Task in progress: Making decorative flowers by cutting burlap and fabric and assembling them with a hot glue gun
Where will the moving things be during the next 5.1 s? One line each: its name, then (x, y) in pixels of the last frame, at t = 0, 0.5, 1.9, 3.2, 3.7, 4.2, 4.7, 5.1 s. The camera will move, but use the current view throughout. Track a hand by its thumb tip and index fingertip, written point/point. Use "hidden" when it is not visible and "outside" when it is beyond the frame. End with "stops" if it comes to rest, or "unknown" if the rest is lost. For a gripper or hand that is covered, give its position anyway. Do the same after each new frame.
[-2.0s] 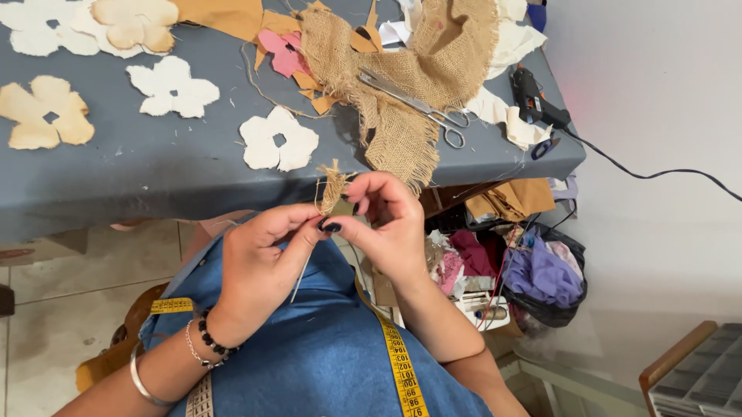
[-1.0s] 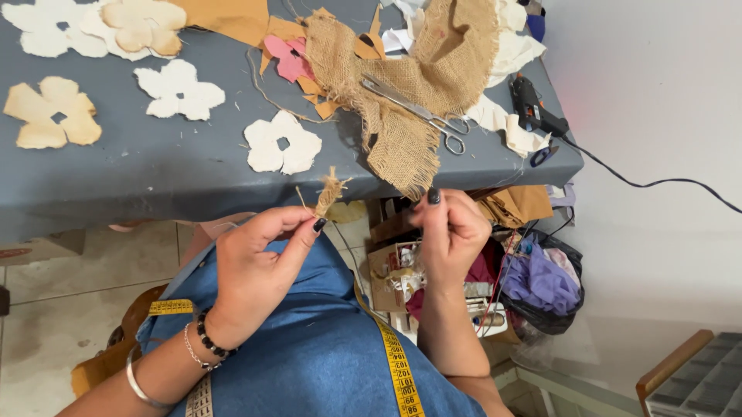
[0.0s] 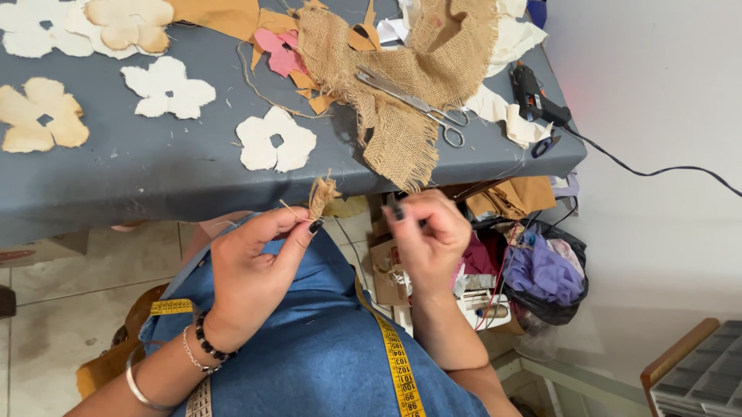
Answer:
wooden skewer with burlap tip: (319, 200) (337, 215) (356, 234) (262, 102) (283, 210) (326, 218) (330, 222) (326, 226)
left hand: (309, 224)/(304, 218) (323, 232)/(327, 228) (317, 248)/(341, 243) outside outside outside outside outside
right hand: (392, 205)/(387, 216) (341, 229)/(338, 211) (351, 241)/(342, 230) (213, 159)/(176, 144) (259, 241)/(241, 219) (302, 243)/(295, 227) (305, 246)/(298, 230) (302, 251)/(295, 236)

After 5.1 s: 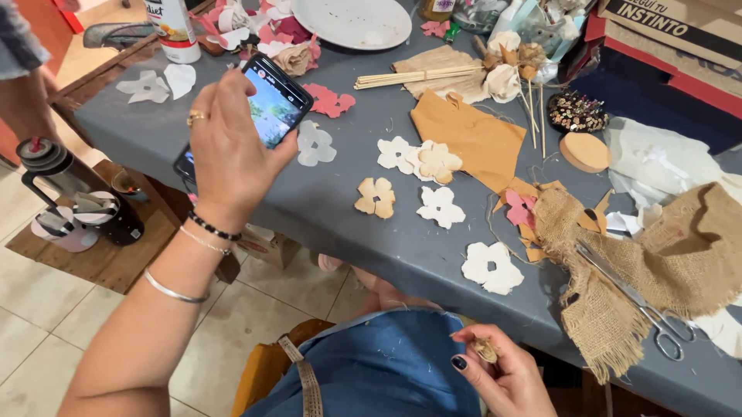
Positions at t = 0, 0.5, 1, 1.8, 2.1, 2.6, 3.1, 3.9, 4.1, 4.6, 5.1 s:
wooden skewer with burlap tip: (486, 351) (481, 352) (479, 348) (493, 329) (502, 302) (505, 336) (484, 339) (489, 352) (483, 350) (484, 353) (503, 358)
black smartphone: (255, 116) (259, 123) (244, 136) (249, 132) hidden hidden hidden hidden hidden hidden hidden
left hand: (287, 131)/(247, 90) (288, 138)/(243, 95) (267, 129)/(226, 90) (333, 236)/(342, 213) (461, 323)/(476, 309) (462, 337)/(467, 335) (453, 335)/(458, 332) (462, 346)/(470, 343) (463, 346)/(471, 341) (467, 358)/(473, 340) (469, 363)/(485, 352)
right hand: (457, 359)/(455, 343) (456, 359)/(454, 343) (456, 358)/(452, 338) (487, 335)/(470, 317) (482, 317)/(468, 294) (490, 338)/(492, 329) (479, 346)/(491, 327) (483, 362)/(507, 331) (492, 361)/(507, 338) (483, 360)/(495, 346) (522, 371)/(530, 363)

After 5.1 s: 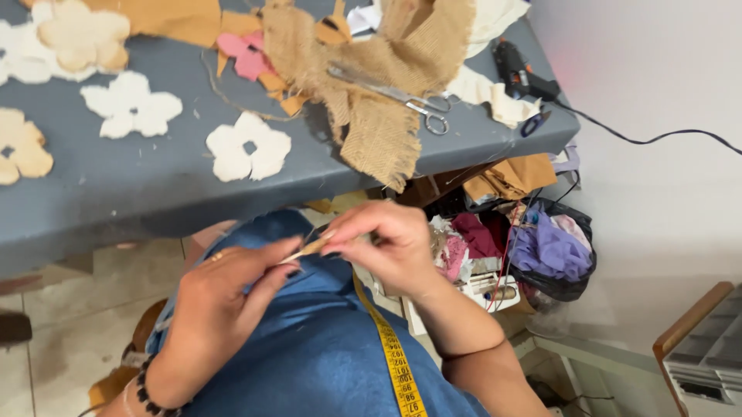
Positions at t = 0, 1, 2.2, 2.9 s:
wooden skewer with burlap tip: (311, 248) (251, 65) (254, 61) (272, 134)
metal scissors: (394, 95) (429, 47) (378, 40) (399, 63)
left hand: (288, 272)/(296, 252) (251, 91)/(274, 80) (254, 76)/(285, 76) (271, 179)/(285, 167)
right hand: (328, 252)/(330, 240) (473, 90)/(479, 42) (363, 107)/(389, 66) (297, 125)/(325, 111)

